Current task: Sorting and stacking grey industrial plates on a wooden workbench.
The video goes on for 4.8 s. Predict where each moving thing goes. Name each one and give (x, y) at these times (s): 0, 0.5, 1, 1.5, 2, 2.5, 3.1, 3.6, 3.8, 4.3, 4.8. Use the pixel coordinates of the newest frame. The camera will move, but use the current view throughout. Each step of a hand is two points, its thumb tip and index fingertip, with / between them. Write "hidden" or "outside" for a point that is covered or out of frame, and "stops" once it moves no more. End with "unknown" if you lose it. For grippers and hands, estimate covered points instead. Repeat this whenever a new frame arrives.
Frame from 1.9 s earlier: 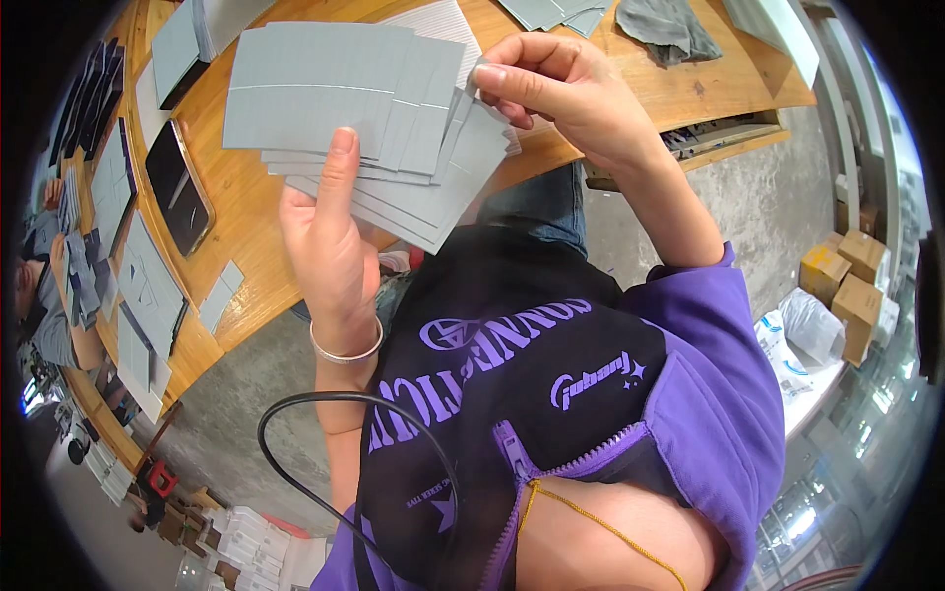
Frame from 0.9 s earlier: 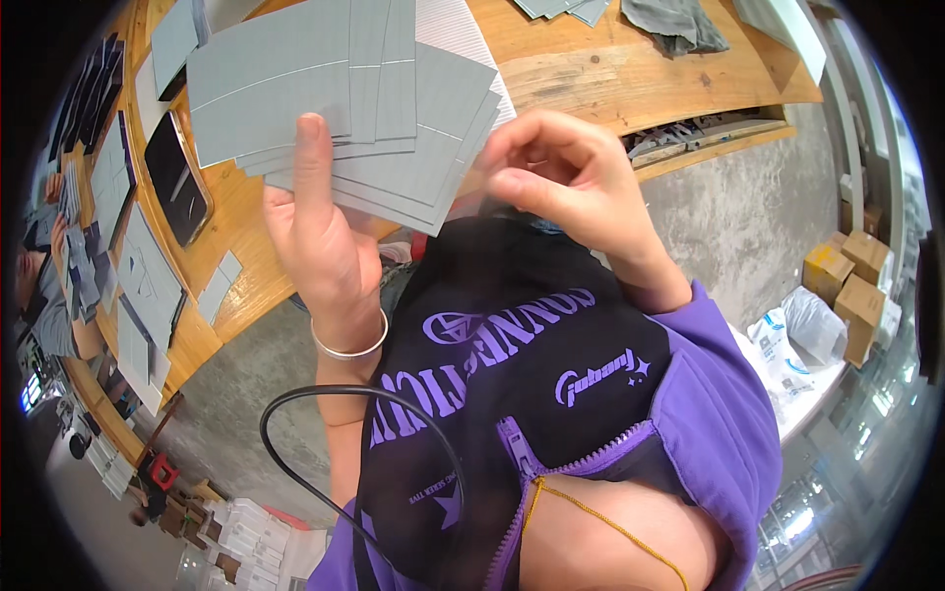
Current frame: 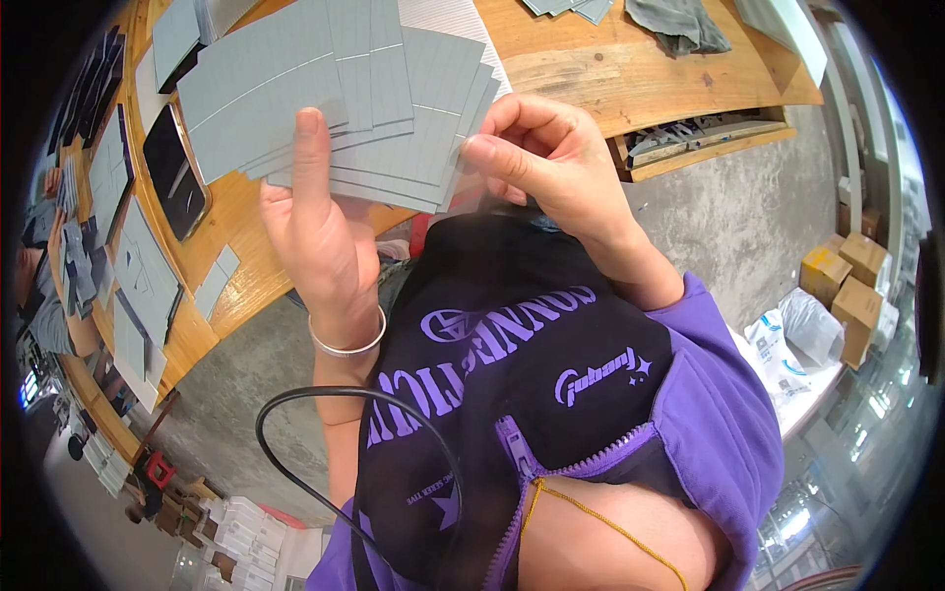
stack of grey plates: (343, 106) (338, 106) (338, 99) (340, 97) (331, 101) (408, 112) (452, 112) (446, 107) (446, 109) (467, 15) outside
thin dark edge strip: hidden (542, 127) (547, 122) (551, 118) (701, 191) hidden hidden hidden hidden hidden hidden
narrow grey edge strip: hidden hidden (468, 124) (472, 123) (655, 153) hidden hidden hidden hidden hidden hidden
left hand: (296, 119)/(309, 98) (300, 121)/(314, 98) (315, 120)/(323, 95) (312, 116)/(315, 94) (290, 119)/(301, 100) (392, 125)/(399, 109) (431, 166)/(424, 135) (397, 130)/(397, 107) (404, 140)/(399, 114) (338, 112)/(341, 75) outside
right hand: (468, 153)/(470, 151) (469, 137)/(461, 142) (470, 132)/(470, 142) (480, 125)/(475, 133) (672, 172)/(679, 163) (629, 68)/(609, 35) (485, 3)/(483, 14) (491, 14)/(479, 12) (487, 11)/(474, 5) outside outside

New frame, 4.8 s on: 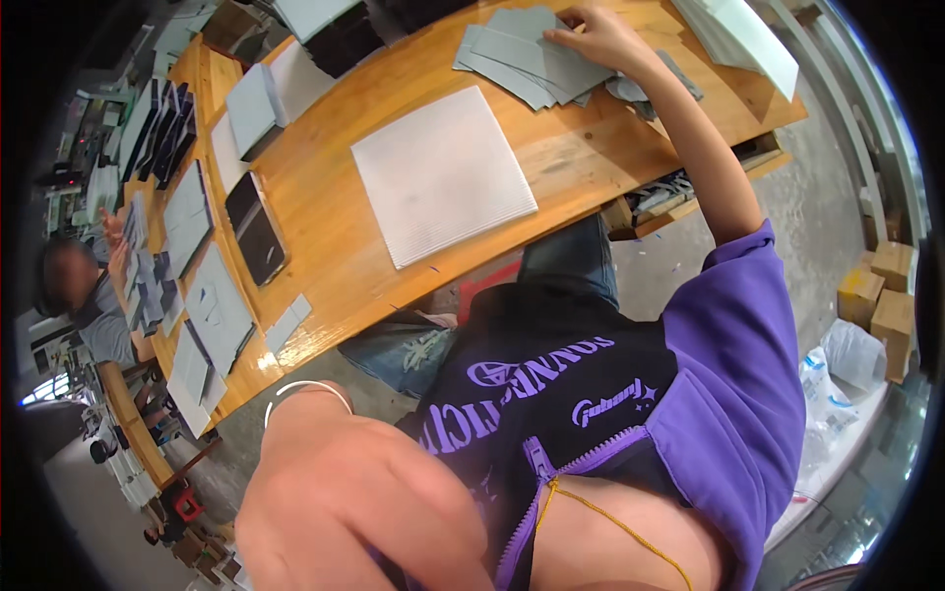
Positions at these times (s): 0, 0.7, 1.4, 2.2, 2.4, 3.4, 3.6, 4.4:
stack of grey plates: (532, 56) (498, 65) (494, 64) (490, 58) (492, 61) (512, 74) (532, 88) (619, 173)
left hand: (458, 571)/outside (439, 80)/(452, 86) (454, 53)/(451, 67) (449, 54)/(461, 66) (455, 56)/(464, 70) (491, 61)/(463, 25) (510, 73)/(484, 33) (589, 123)/(570, 83)
right hand: (550, 34)/(562, 14) (513, 41)/(514, 18) (513, 36)/(511, 19) (516, 30)/(516, 22) (518, 27)/(517, 15) (650, 93)/(648, 76) (655, 156)/(652, 141) (650, 203)/(640, 188)

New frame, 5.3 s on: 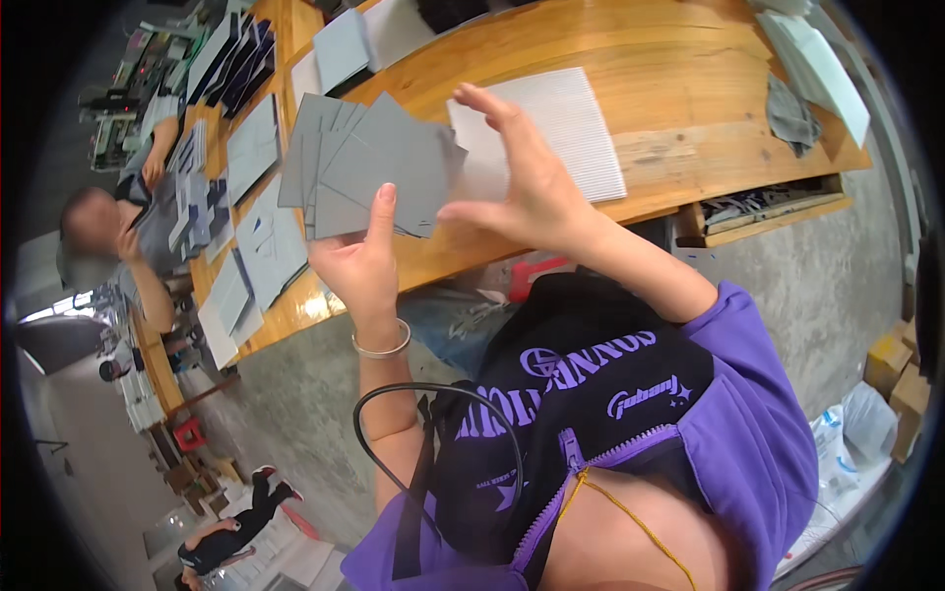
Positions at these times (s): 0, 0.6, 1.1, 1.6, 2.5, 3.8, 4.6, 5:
stack of grey plates: (369, 167) (356, 228) (377, 219) (380, 224) (385, 229) (395, 224) (360, 220) (368, 212)
left hand: (391, 188)/(365, 172) (391, 250)/(349, 230) (411, 287)/(357, 221) (400, 297)/(365, 168) (409, 299)/(389, 184) (417, 270)/(380, 189) (345, 234)/(371, 215) (347, 224)/(382, 188)
right hand: (452, 213)/(475, 91) (399, 268)/(374, 186) (406, 270)/(390, 174) (406, 270)/(389, 173) (403, 275)/(389, 171) (419, 262)/(412, 162) (544, 190)/(532, 159) (541, 192)/(527, 160)

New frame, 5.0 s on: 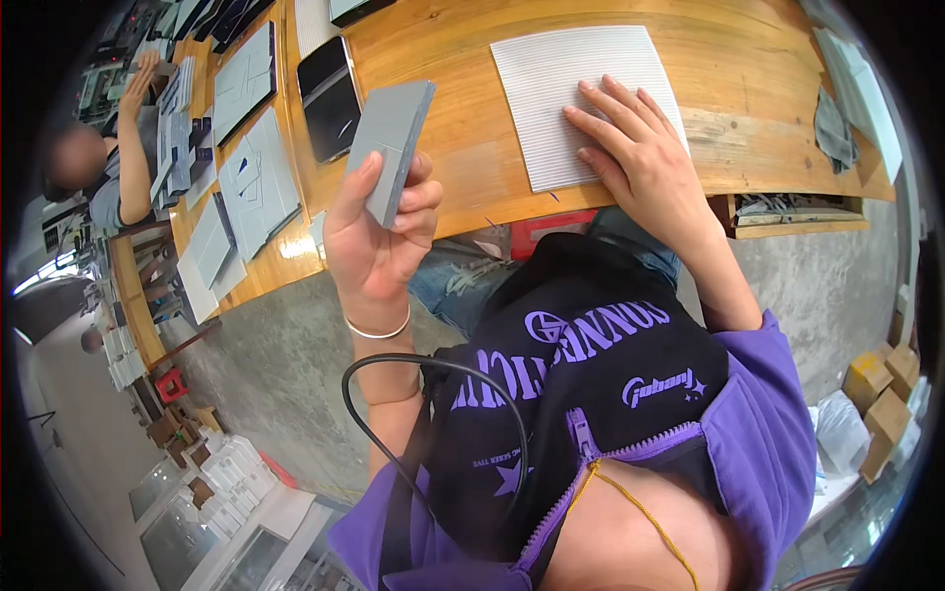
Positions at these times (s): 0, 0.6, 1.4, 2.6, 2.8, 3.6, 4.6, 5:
stack of grey plates: (390, 148) (418, 155) (422, 163) (456, 163) (456, 161) (444, 153) (411, 167) (386, 179)
left hand: (363, 161)/(410, 120) (390, 157)/(425, 137) (353, 160)/(439, 131) (362, 137)/(462, 108) (367, 134)/(460, 105) (435, 165)/(456, 144) (430, 166)/(430, 140) (418, 175)/(386, 146)
right hand: (588, 151)/(578, 114) (515, 126)/(492, 68) (490, 104)/(496, 92) (519, 49)/(519, 22) (520, 52)/(519, 16) (514, 53)/(531, 73) (481, 141)/(485, 75) (432, 230)/(419, 115)

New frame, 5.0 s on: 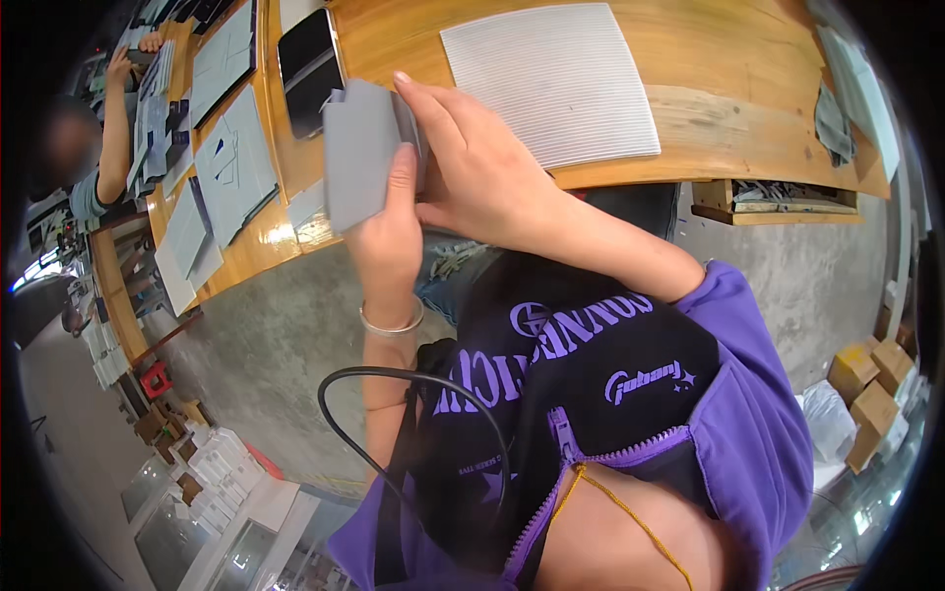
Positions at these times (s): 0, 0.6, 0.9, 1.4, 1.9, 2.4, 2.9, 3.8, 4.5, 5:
stack of grey plates: (369, 152) (383, 155) (389, 156) (396, 154) (399, 151) (404, 153) (403, 151) (345, 160) (411, 149) (421, 154)
white ribbed sheet: (549, 86) (549, 86) (549, 86) (549, 86) (549, 86) (550, 92) (553, 65) (561, 166) (558, 65) (558, 65)
left hand: (404, 148)/(370, 118) (431, 187)/(392, 140) (429, 224)/(373, 102) (424, 226)/(382, 82) (426, 219)/(414, 116) (428, 221)/(415, 121) (429, 215)/(415, 117) (384, 215)/(319, 112) (447, 214)/(326, 59) (464, 212)/(407, 114)
right hand: (417, 207)/(407, 82) (418, 201)/(416, 85) (418, 210)/(420, 90) (420, 211)/(415, 86) (425, 207)/(418, 83) (567, 95)/outside (585, 11)/outside (630, 157)/(655, 135) (497, 125)/(471, 11) (436, 215)/(391, 126)

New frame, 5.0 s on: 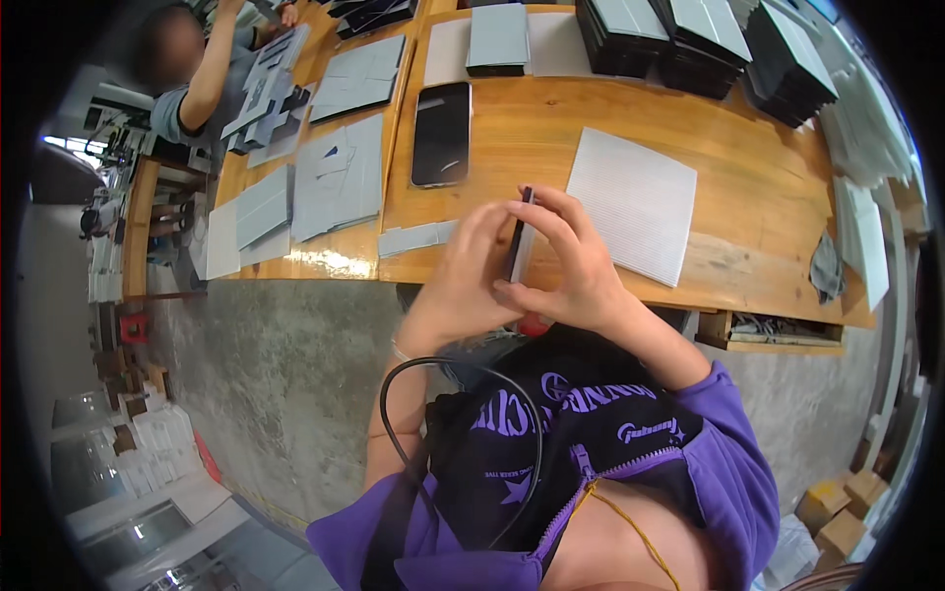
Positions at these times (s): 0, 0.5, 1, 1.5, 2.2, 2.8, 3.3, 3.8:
stack of grey plates: (521, 236) (531, 229) (528, 233) (513, 224) (512, 212) (520, 208) (514, 203) (508, 210)
bundle of grey edge strips: hidden hidden hidden hidden hidden hidden (590, 213) (571, 199)
left hand: (531, 291)/(522, 203) (527, 259)/(523, 235) (524, 256)/(519, 238) (517, 243)/(502, 232) (555, 252)/(545, 218) (562, 245)/(547, 213) (559, 238)/(551, 210) (568, 243)/(558, 211)
right hand: (514, 286)/(516, 209) (511, 275)/(528, 203) (611, 261)/(610, 221) (604, 254)/(610, 222) (575, 256)/(575, 238) (585, 255)/(581, 239) (588, 250)/(587, 236) (591, 244)/(592, 229)

